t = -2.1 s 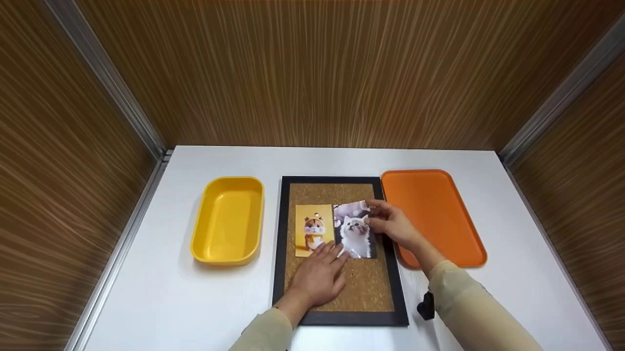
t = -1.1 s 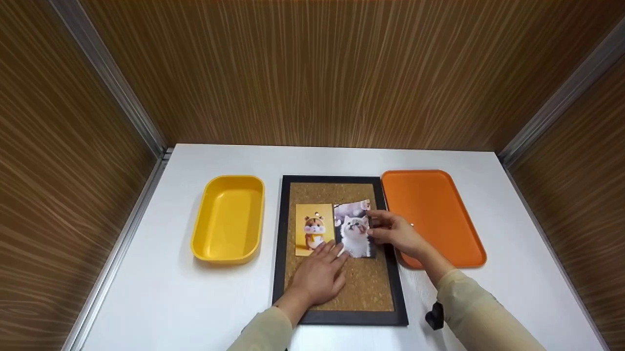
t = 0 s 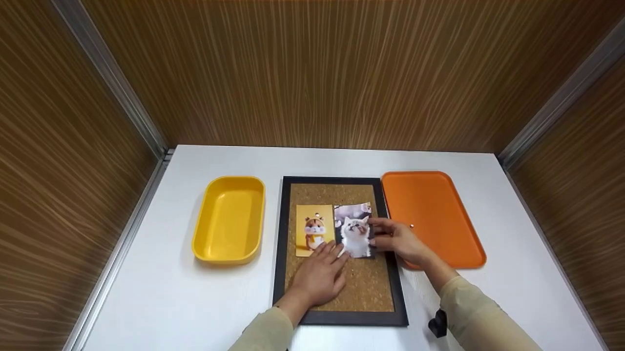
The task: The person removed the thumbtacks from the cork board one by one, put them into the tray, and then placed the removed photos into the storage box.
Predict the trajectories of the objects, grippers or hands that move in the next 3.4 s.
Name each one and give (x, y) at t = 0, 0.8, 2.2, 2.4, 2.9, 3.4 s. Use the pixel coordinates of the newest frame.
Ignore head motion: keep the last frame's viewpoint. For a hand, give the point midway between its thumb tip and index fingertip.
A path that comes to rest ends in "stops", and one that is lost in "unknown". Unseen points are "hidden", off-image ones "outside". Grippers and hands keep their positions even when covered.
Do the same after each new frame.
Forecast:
white kitten photo: (355, 230) (356, 229) (368, 226) (370, 223) (377, 217) (371, 212)
right hand: (373, 229) (374, 230) (388, 230) (391, 227) (399, 222) (394, 217)

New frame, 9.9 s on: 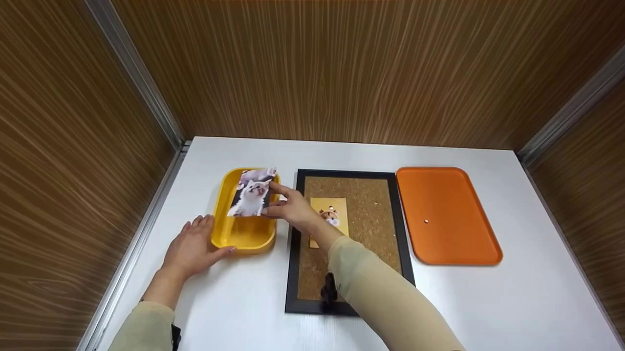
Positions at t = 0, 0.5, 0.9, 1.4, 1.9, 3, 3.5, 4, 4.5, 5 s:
white kitten photo: (253, 192) (249, 193) (245, 199) (240, 202) (240, 204) (239, 207) (241, 207) (242, 207) (247, 211) (248, 212)
right hand: (271, 194) (267, 195) (262, 200) (256, 204) (254, 205) (248, 205) (249, 205) (251, 205) (253, 202) (263, 194)

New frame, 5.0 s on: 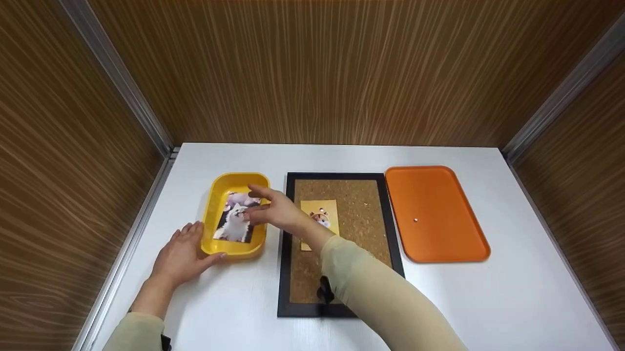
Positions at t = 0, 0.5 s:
right hand: (252, 198) (271, 184)

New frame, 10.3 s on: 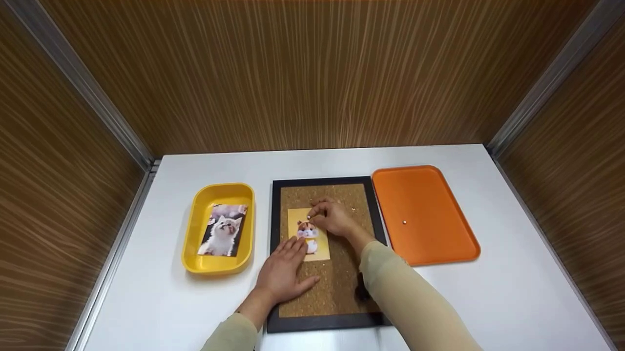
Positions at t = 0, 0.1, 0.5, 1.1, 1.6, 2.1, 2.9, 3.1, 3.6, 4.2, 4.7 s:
small metal thumbtack: (309, 217) (309, 217) (309, 218) (309, 219) (312, 217) (313, 214) (321, 208) (322, 205) (331, 200) (349, 192) (369, 190)
right hand: (317, 216) (317, 216) (317, 216) (316, 215) (317, 212) (319, 209) (325, 203) (328, 202) (338, 196) (355, 189) (375, 186)

